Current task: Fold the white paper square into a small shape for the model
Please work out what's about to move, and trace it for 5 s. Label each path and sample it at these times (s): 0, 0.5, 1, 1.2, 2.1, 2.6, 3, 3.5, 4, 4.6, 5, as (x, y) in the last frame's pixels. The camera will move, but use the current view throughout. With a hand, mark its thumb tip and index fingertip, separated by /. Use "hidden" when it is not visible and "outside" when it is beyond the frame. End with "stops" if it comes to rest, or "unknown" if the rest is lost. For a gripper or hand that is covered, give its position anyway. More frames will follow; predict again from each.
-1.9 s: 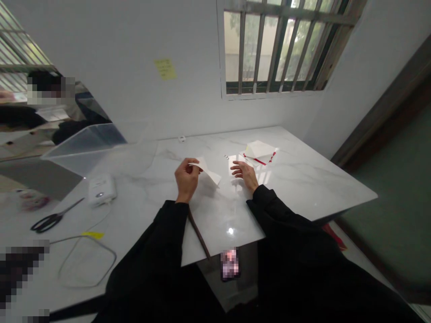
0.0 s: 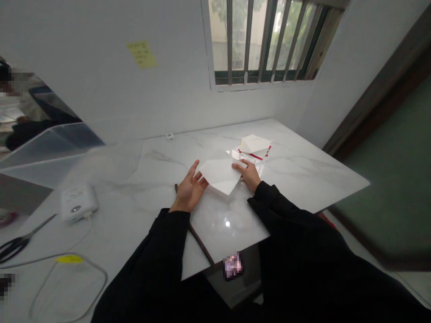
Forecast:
white folding paper: (221, 175) (220, 180) (218, 180) (217, 181) (221, 176) (221, 179) (222, 180) (223, 181) (225, 182) (223, 185) (225, 181)
left hand: (197, 167)/(199, 161) (215, 177)/(214, 172) (214, 177)/(212, 171) (214, 178)/(212, 173) (214, 176)/(215, 182) (217, 178)/(215, 182) (218, 179)/(214, 184) (220, 180)/(215, 184) (219, 178)/(217, 183) (210, 173)/(209, 176) (214, 173)/(216, 175)
right hand: (232, 165)/(235, 165) (229, 165)/(232, 170) (225, 171)/(226, 177) (223, 176)/(227, 182) (224, 173)/(224, 176) (225, 174)/(225, 176) (224, 176)/(225, 178) (223, 177)/(226, 181) (223, 178)/(225, 180) (222, 184)/(224, 186) (223, 178)/(226, 181)

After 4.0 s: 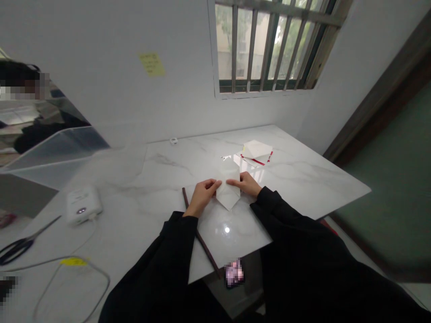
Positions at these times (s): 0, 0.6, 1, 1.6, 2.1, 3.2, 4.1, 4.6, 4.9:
white folding paper: (228, 186) (227, 189) (228, 185) (231, 180) (229, 185) (230, 188) (226, 184) (221, 185) (220, 182)
left hand: (223, 182)/(221, 187) (214, 177)/(213, 180) (218, 178)/(220, 179) (225, 185)/(222, 188) (222, 182)/(221, 184) (223, 190)/(229, 182) (227, 183)/(223, 173) (219, 181)/(209, 169) (219, 181)/(213, 173)

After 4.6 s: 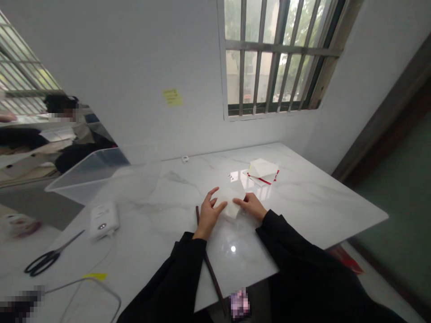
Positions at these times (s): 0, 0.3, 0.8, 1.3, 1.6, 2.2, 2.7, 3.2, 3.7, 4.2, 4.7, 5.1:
white folding paper: (230, 205) (229, 202) (228, 204) (229, 207) (228, 206) (229, 206) (231, 206) (231, 206) (230, 206) (222, 201) stops
tiny red sticker: hidden hidden hidden hidden hidden hidden hidden hidden hidden hidden (232, 178) (240, 184)
left hand: (229, 202)/(219, 188) (228, 201)/(222, 193) (225, 202)/(216, 193) (228, 204)/(215, 191) (228, 204)/(216, 190) (230, 205)/(222, 192) (231, 205)/(222, 193) (232, 204)/(224, 194) (232, 204)/(228, 198) (222, 198)/(221, 197) stops
right hand: (233, 200)/(235, 205) (232, 201)/(237, 208) (232, 200)/(234, 204) (239, 194)/(241, 200) (233, 202)/(234, 197) (232, 201)/(236, 209) (232, 203)/(229, 203) (233, 203)/(229, 201) (232, 203)/(229, 202) (237, 188)/(236, 183) (233, 180)/(233, 180) (241, 184)/(242, 186)

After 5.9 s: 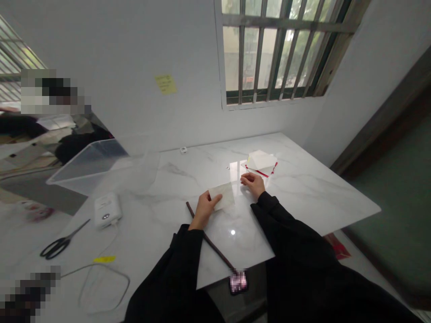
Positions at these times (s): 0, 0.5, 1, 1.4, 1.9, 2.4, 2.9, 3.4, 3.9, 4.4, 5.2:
white folding paper: (222, 196) (220, 195) (220, 195) (222, 196) (224, 196) (226, 196) (227, 197) (227, 196) (228, 190) (227, 196) (226, 199)
long brown strip: (209, 243) (209, 243) (209, 243) (209, 243) (209, 243) (209, 243) (209, 243) (209, 243) (190, 204) (196, 239) (200, 242)
tiny red sticker: (241, 176) (238, 177) hidden hidden hidden hidden hidden hidden (228, 191) hidden hidden
left hand: (223, 195)/(221, 191) (221, 193)/(218, 190) (223, 194)/(221, 192) (224, 195)/(223, 193) (226, 194)/(224, 193) (227, 194)/(224, 193) (228, 194)/(225, 192) (226, 194)/(224, 189) (195, 204)/(194, 195) (214, 199)/(214, 193) (220, 205)/(222, 200)
right hand: (241, 178)/(242, 178) (238, 179)/(238, 179) (225, 197)/(224, 196) (225, 196)/(224, 195) (226, 194)/(227, 191) (225, 194)/(226, 190) (226, 195)/(228, 193) (226, 195)/(225, 192) (229, 192)/(227, 189) (224, 200)/(225, 199) (224, 200)/(224, 200)

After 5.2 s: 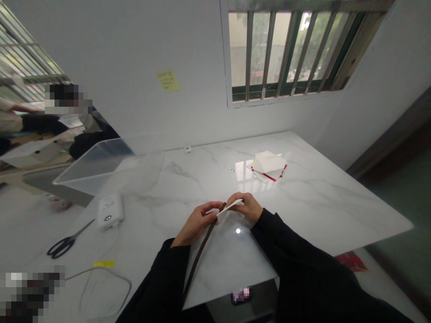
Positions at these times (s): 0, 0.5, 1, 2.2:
white folding paper: (229, 207) (227, 207) (227, 210) (222, 181)
long brown strip: (199, 252) (199, 252) (200, 255) (205, 240)
tiny red sticker: hidden hidden (228, 208) (222, 182)
left hand: (222, 213)/(225, 207) (221, 215)/(225, 206) (226, 214)/(230, 207) (215, 209)/(214, 197)
right hand: (227, 207)/(227, 207) (227, 208)/(227, 207) (228, 210)/(229, 204) (238, 203)/(236, 208)

